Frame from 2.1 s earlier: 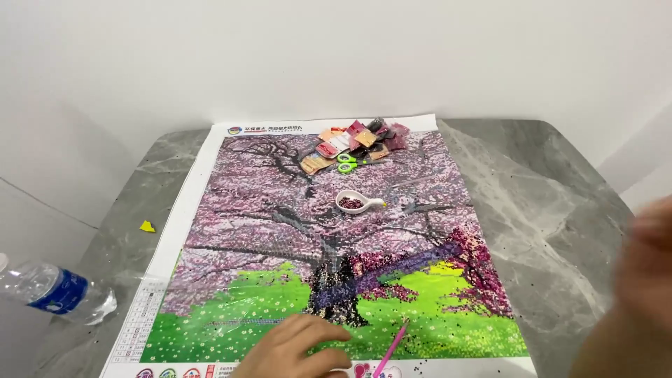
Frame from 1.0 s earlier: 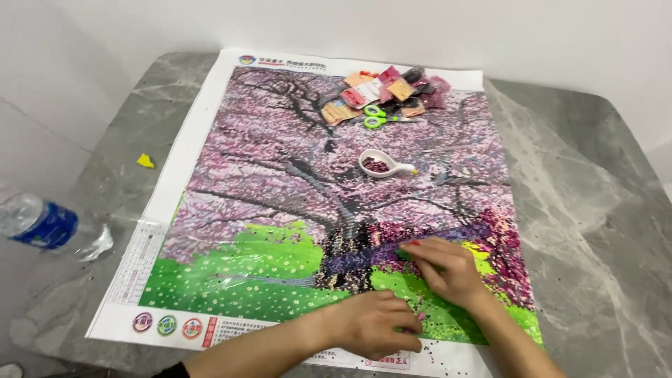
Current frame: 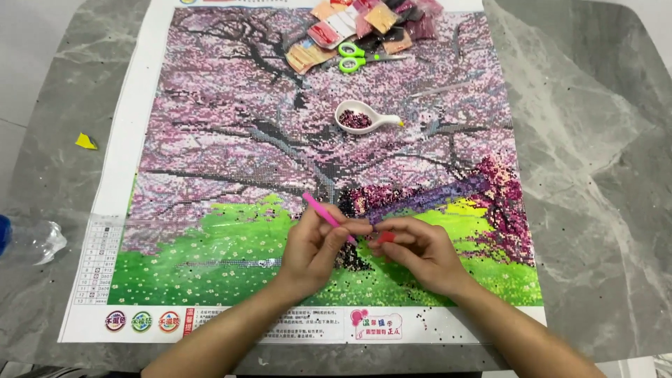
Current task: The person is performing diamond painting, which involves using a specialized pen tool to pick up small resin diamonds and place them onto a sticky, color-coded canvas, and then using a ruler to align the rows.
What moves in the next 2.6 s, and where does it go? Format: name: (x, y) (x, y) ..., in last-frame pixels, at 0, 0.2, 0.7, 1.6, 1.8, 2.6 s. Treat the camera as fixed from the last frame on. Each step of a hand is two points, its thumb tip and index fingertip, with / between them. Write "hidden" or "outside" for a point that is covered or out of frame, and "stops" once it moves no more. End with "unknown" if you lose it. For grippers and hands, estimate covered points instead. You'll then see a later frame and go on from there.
pink diamond painting pen: (329, 218) (337, 239) (346, 249) (322, 219) (322, 225) (396, 293)
left hand: (350, 235)/(348, 232) (368, 248)/(352, 238) (379, 254)/(367, 251) (327, 219)/(324, 216) (328, 225)/(326, 219) (390, 292)/(389, 281)
right hand: (382, 246)/(373, 227) (378, 253)/(367, 240) (376, 257)/(363, 251) (390, 244)/(382, 240) (394, 243)/(384, 238) (402, 235)/(400, 231)

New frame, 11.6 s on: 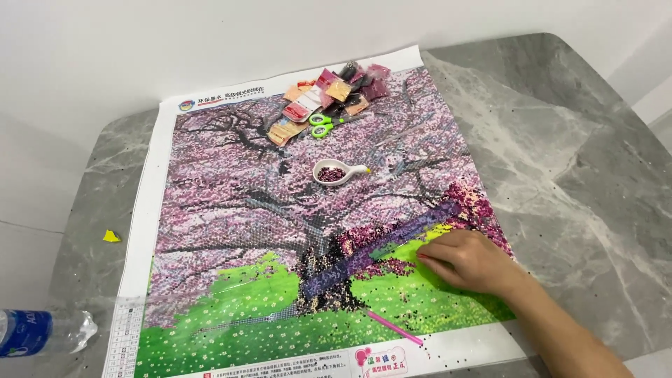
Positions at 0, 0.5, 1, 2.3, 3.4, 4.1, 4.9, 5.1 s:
pink diamond painting pen: (393, 327) (393, 327) (393, 327) hidden (288, 351) (298, 259) (290, 240) (286, 236)
small red wax square: hidden (425, 251) (447, 224) (397, 176) (388, 167) (364, 220) (349, 222) (347, 224)
right hand: (422, 261)/(418, 256) (427, 259)/(423, 254) (442, 233)/(443, 229) (377, 184)/(390, 183) (371, 186)/(378, 181) (347, 226)/(361, 204) (339, 225)/(354, 209) (340, 231)/(356, 210)

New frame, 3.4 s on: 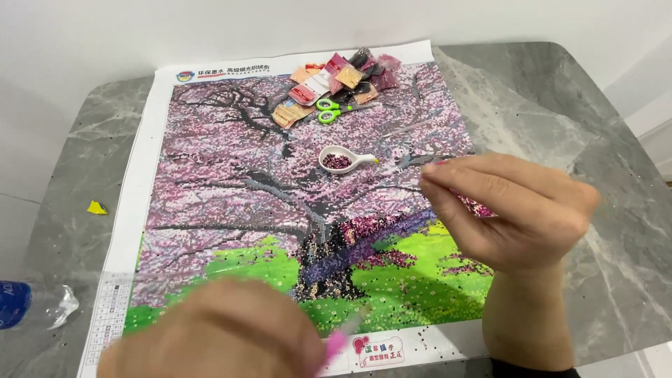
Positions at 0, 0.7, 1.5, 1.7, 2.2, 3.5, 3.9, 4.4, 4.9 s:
pink diamond painting pen: (332, 347) (337, 250) (331, 230) (326, 226) (319, 187) stops
small red wax square: (441, 163) (413, 215) (393, 216) (392, 218) (407, 224) (408, 218) (408, 220) (407, 219) (399, 223)
left hand: outside (391, 237)/(383, 255) (368, 226)/(357, 221) (368, 223)/(359, 234) (346, 197)/(322, 181) (351, 195)/(327, 180) stops
right hand: (418, 181)/(430, 177) (391, 220)/(413, 198) (381, 219)/(403, 203) (381, 225)/(406, 204) (387, 234)/(417, 206) (387, 227)/(411, 201) (384, 224)/(410, 199) (386, 224)/(410, 198) (409, 214)/(416, 200)

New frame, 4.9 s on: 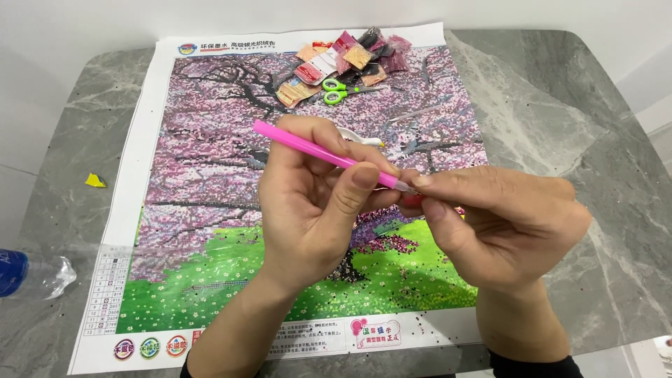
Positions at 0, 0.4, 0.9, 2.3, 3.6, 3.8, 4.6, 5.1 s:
small red wax square: (413, 201) (409, 202) (407, 212) (408, 206) (405, 208) (404, 208) (403, 204) (406, 216)
left hand: (370, 169)/(343, 154) (369, 170)/(343, 153) (368, 168)/(349, 155) (359, 164)/(343, 152) (363, 170)/(342, 156) (363, 170)/(339, 156) (357, 166)/(345, 149) (359, 175)/(350, 159)
right hand: (424, 191)/(432, 176) (416, 196)/(428, 180) (418, 205)/(424, 184) (418, 202)/(427, 183) (413, 200)/(425, 184) (413, 200)/(427, 181) (404, 193)/(419, 176) (409, 214)/(425, 190)

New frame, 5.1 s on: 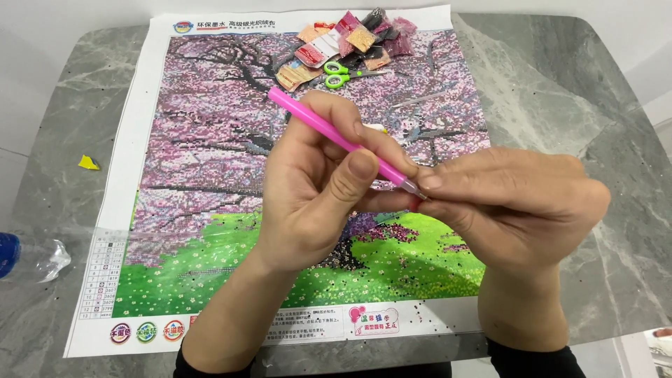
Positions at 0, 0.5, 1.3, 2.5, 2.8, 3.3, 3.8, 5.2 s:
pink diamond painting pen: (345, 144) (358, 159) (338, 154) (334, 145) (332, 149) (331, 151) (332, 151) (309, 209)
small red wax square: (416, 204) (426, 195) (441, 182) (420, 178) (418, 181) (416, 181) (415, 181) (380, 207)
left hand: (370, 158)/(359, 141) (383, 180)/(371, 159) (378, 166)/(352, 147) (377, 153)/(354, 138) (377, 158)/(351, 143) (374, 160)/(350, 142) (377, 161)/(350, 143) (333, 222)/(325, 212)
right hand: (419, 201)/(437, 176) (427, 211)/(440, 198) (408, 189)/(444, 158) (437, 168)/(437, 154) (433, 170)/(437, 155) (433, 169)/(438, 156) (427, 171)/(436, 155) (376, 210)/(369, 218)

